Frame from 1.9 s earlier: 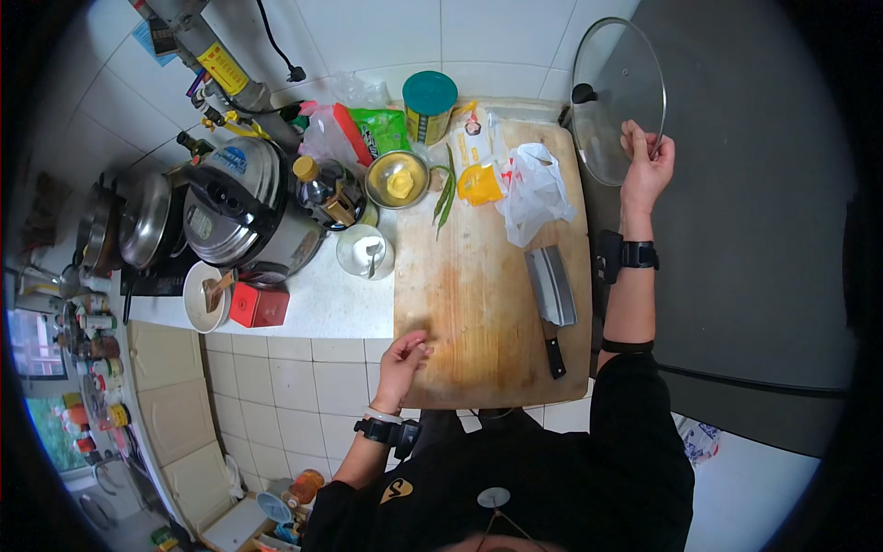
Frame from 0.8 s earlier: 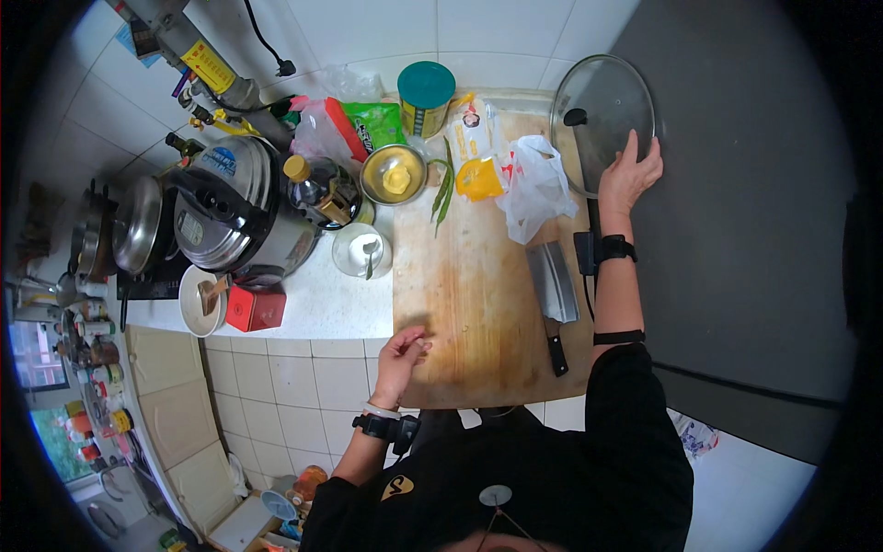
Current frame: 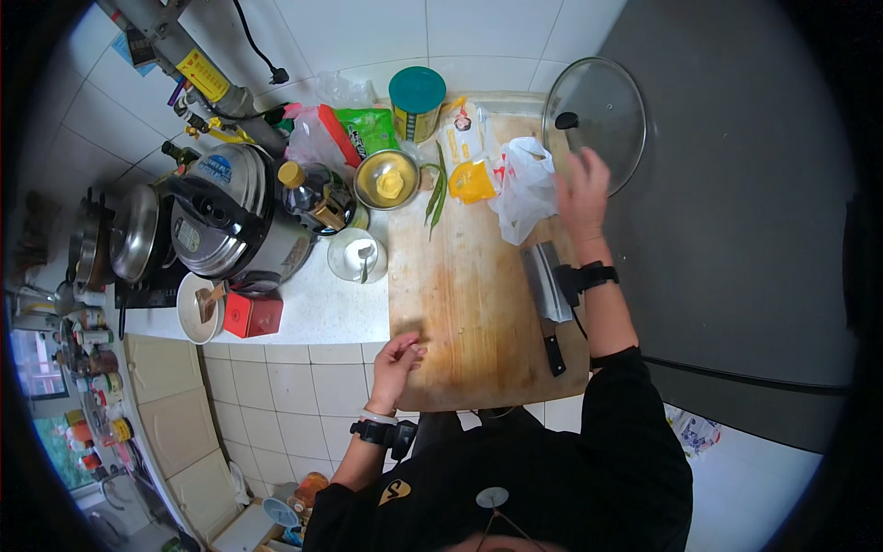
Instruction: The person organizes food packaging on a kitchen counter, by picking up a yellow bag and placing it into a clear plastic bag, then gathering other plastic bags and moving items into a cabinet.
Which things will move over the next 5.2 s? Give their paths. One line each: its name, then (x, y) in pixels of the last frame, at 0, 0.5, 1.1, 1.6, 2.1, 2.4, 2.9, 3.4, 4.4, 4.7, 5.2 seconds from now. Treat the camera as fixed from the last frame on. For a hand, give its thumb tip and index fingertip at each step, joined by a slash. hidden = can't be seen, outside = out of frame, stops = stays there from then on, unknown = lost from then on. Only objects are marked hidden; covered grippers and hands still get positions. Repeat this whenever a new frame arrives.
white plastic bag with red print: (524, 188) (545, 210) (501, 307) (440, 286) (442, 298) (449, 314) (435, 341) (433, 345) (447, 344) (438, 344) (437, 342)
yellow and white noodle package: (468, 152) (468, 152) (468, 152) (468, 152) (468, 152) (468, 152) (468, 152) (471, 152) (507, 192) (491, 201) (499, 147)
left hand: (414, 347)/(416, 334) (424, 341)/(426, 329) (464, 321)/(454, 289) (432, 313)/(447, 309) (400, 300)/(397, 290) (398, 320)/(395, 307) (378, 339)/(377, 309) (384, 347)/(381, 319) (402, 343)/(402, 316) (393, 345)/(394, 318) (394, 344)/(396, 318)
right hand: (555, 179)/(567, 151) (553, 214)/(556, 196) (534, 284)/(508, 277) (503, 282)/(497, 278) (486, 348)/(489, 339) (508, 295)/(529, 266) (488, 170)/(511, 164) (478, 157)/(487, 158) (499, 188)/(503, 178) (492, 185)/(489, 177) (511, 141)/(514, 138)

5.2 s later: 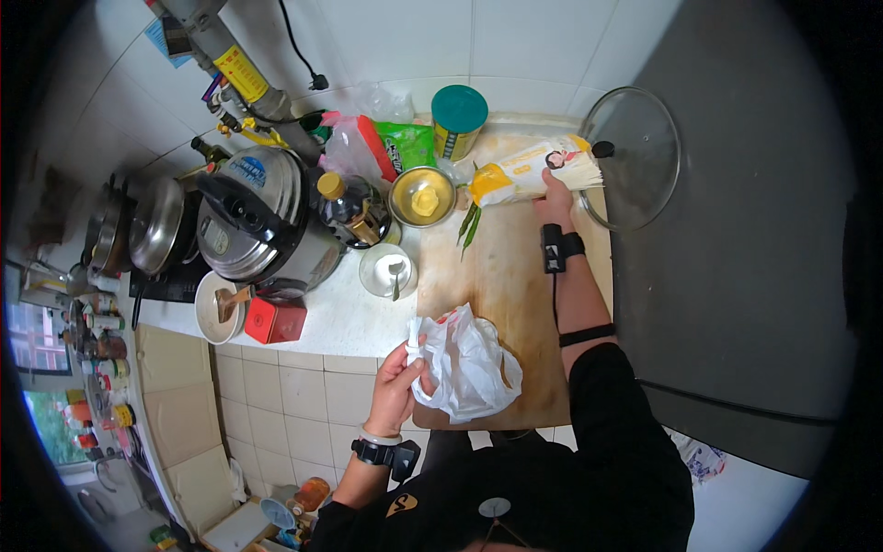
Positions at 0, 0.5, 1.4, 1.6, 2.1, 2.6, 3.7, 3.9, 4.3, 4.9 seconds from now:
white plastic bag with red print: (464, 363) (460, 359) (454, 368) (453, 367) (453, 363) (454, 362) (446, 359) (446, 357) (447, 359) (468, 366)
yellow and white noodle package: (534, 171) (528, 151) stops
yellow canister with green lid: (458, 120) (458, 120) (449, 121) (458, 117) (521, 105) stops
small grayish scrap: hidden hidden hidden hidden hidden hidden hidden hidden (471, 124) (530, 205)
left hand: (421, 363)/(424, 337) (408, 368)/(409, 345) (409, 376)/(412, 354) (402, 378)/(405, 355) (411, 370)/(414, 349) (412, 370)/(415, 348) (406, 379)/(410, 356) (411, 377)/(416, 357) (410, 377)/(415, 359) (460, 373)/(426, 337)
right hand: (544, 165)/(547, 162) (534, 142)/(534, 141) (434, 132)/(465, 81) (439, 120)/(471, 71) (509, 93)/(538, 65) (457, 153)/(446, 138) (470, 122)/(473, 126) (467, 121)/(469, 125) (473, 120)/(483, 127) (545, 204)/(544, 216)

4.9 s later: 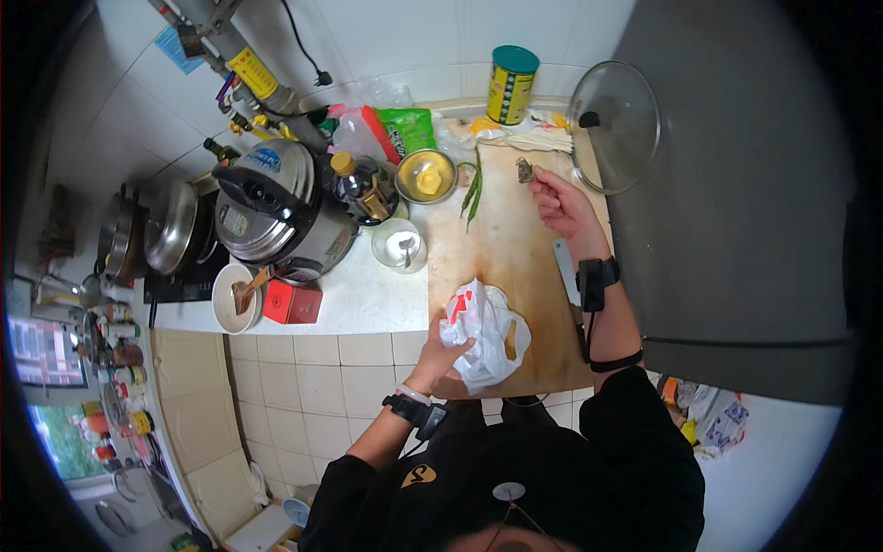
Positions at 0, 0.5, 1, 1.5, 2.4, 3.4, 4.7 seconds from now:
white plastic bag with red print: (481, 331) (539, 263) (531, 266) stops
small grayish scrap: (524, 170) (588, 203) (355, 296) (253, 472) (289, 525) hidden hidden
left hand: (474, 341)/(439, 310) (517, 287)/(504, 267) (386, 425)/(375, 411) (359, 527)/(360, 522) (355, 530)/(367, 526) (263, 509)/(260, 500) (336, 381)/(337, 366)
right hand: (538, 169)/(539, 180) (602, 203)/(597, 212) (373, 276)/(376, 287) (252, 461)/(257, 462) (290, 519)/(293, 518) (277, 446)/(279, 440) (587, 196)/(582, 186)

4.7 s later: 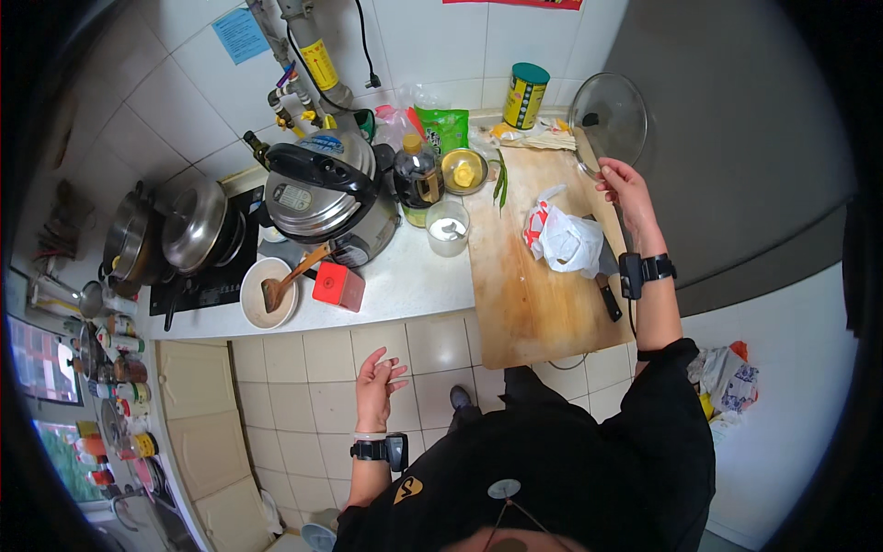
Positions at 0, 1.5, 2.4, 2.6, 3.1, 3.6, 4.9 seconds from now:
yellow canister with green lid: (526, 97) (526, 97) (526, 97) (526, 97) (526, 97) (526, 97) (541, 171)
left hand: (387, 363)/(385, 350) (429, 346)/(426, 337) (425, 360)/(424, 354) (426, 356)/(425, 350) (428, 361)/(427, 354) (429, 366)/(428, 360) (435, 352)/(433, 347)
right hand: (604, 170)/(598, 165) (569, 175)/(567, 176) (574, 193)/(563, 182) (571, 195)/(562, 183) (569, 194)/(563, 186) (553, 182)/(550, 167) (548, 170)/(548, 121)

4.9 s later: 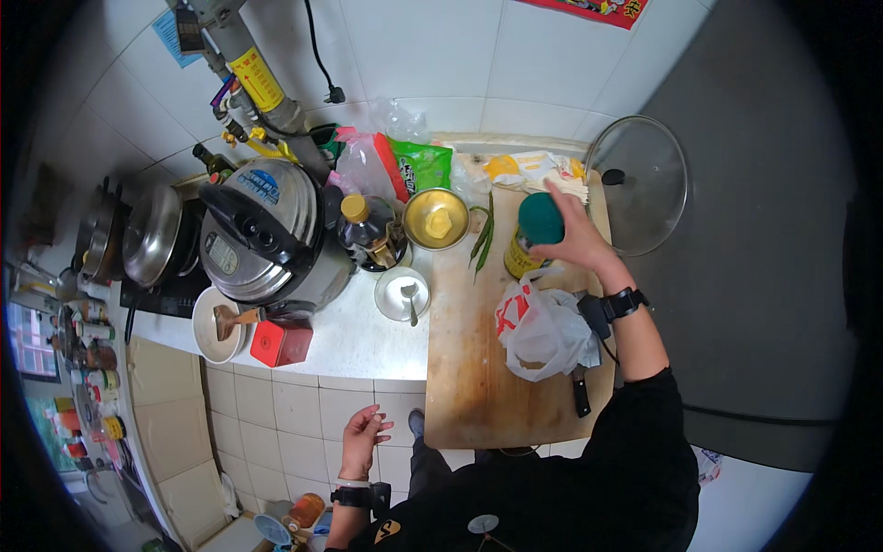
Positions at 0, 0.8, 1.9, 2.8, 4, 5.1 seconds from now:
yellow and white noodle package: (535, 171) (531, 171) (524, 166) (521, 157) (247, 433) (247, 446)
clear plastic bag with pink print: hidden hidden hidden hidden outside (325, 315)
right hand: (542, 242)/(557, 175) (552, 192)/(541, 178) (546, 169)/(542, 160) (565, 133)/(567, 129) (237, 10)/outside (472, 307)/(472, 297)

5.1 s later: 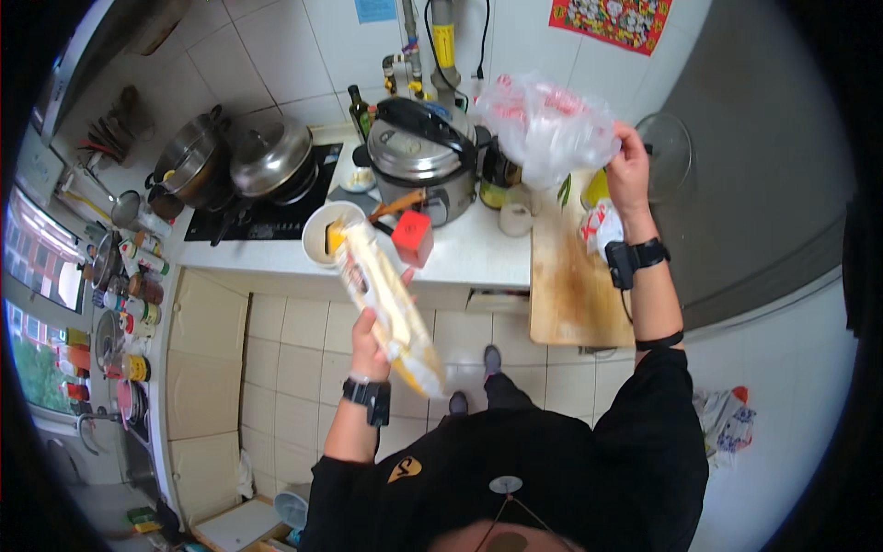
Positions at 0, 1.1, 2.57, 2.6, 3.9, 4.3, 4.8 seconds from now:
yellow and white noodle package: (386, 306) (505, 322) (516, 265) (519, 266) (625, 322) (664, 344) (649, 332)
clear plastic bag with pink print: (549, 127) (636, 262) (628, 277) (628, 277) (628, 277) (620, 292) (611, 274)
small crumpled clear plastic bag: hidden (540, 296) (530, 260) (524, 259) (651, 233) stops
left hand: (364, 312)/(386, 274) (493, 317)/(501, 304) (504, 254)/(521, 247) (505, 255)/(523, 249) (616, 307)/(608, 289) (584, 324)/(581, 303) (566, 303)/(571, 299)
right hand: (604, 141)/(605, 134) (649, 272)/(654, 267) (541, 275)/(553, 245) (536, 273)/(544, 247) (629, 327)/(627, 308) (664, 350)/(664, 333) (649, 340)/(644, 320)

